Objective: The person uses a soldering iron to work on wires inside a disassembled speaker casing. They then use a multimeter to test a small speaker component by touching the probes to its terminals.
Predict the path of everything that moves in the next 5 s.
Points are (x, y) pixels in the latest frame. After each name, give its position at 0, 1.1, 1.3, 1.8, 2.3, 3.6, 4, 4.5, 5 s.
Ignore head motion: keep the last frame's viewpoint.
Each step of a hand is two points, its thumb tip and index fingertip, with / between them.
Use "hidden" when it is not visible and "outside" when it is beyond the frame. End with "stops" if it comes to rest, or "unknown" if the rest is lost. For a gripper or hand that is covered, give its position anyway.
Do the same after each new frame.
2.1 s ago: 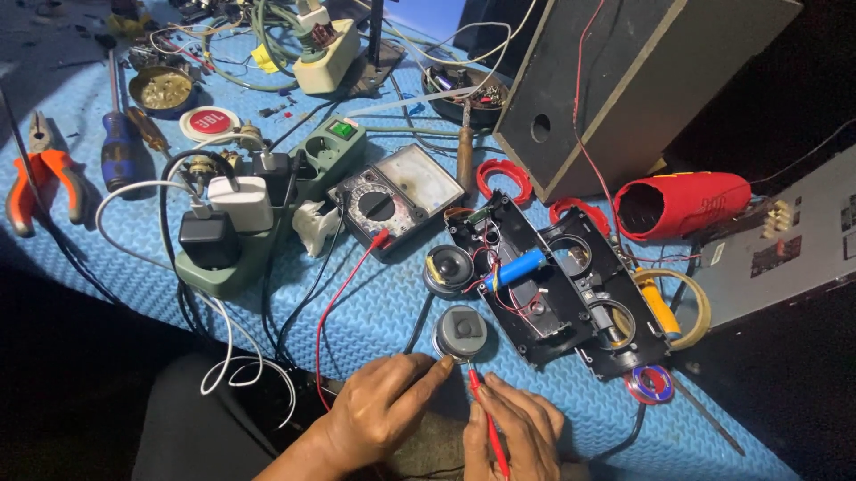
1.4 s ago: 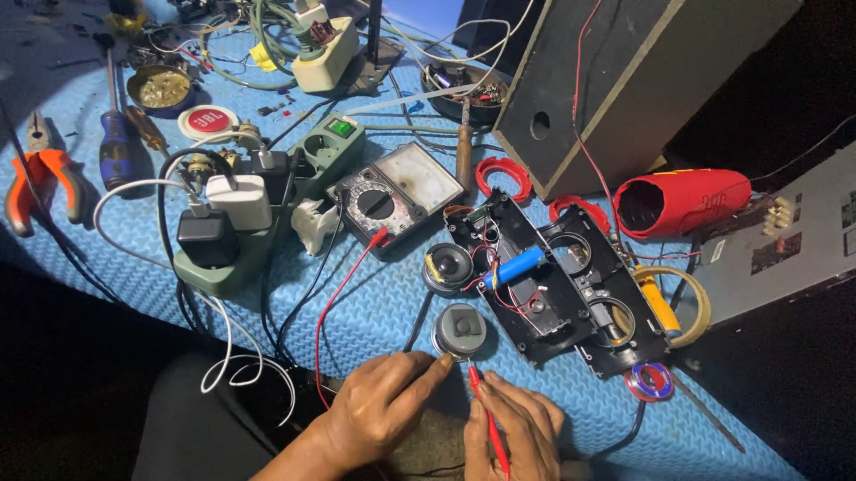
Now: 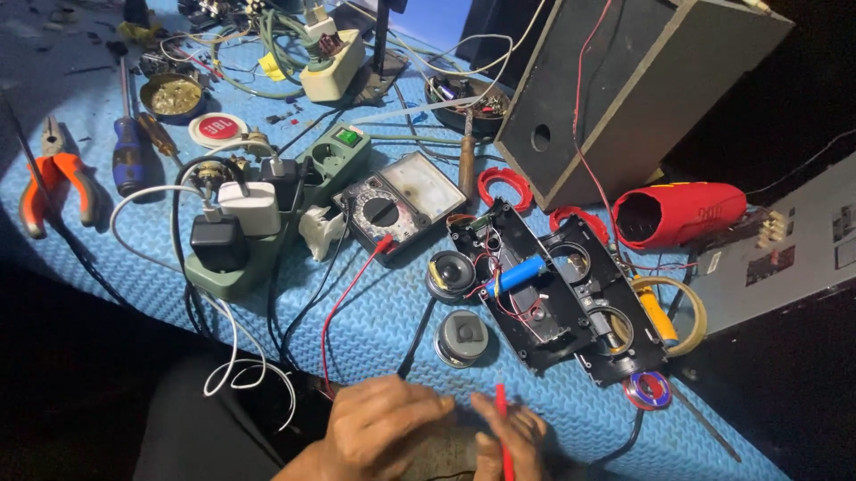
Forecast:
red multimeter probe: (504, 428) (437, 441) (426, 443) (419, 442) (465, 447) (440, 468) (435, 466) (497, 440) (495, 434)
black multimeter test lead: (444, 405) hidden hidden hidden hidden (407, 438) (394, 438) (428, 365) (435, 364)
left hand: (433, 425)/(449, 403) (386, 218)/(375, 199) (392, 209)/(382, 198) (388, 200)/(377, 196) (455, 351)/(455, 346) (420, 445)/(433, 429) (416, 436)/(427, 432) (427, 379)/(432, 360) (437, 372)/(436, 361)

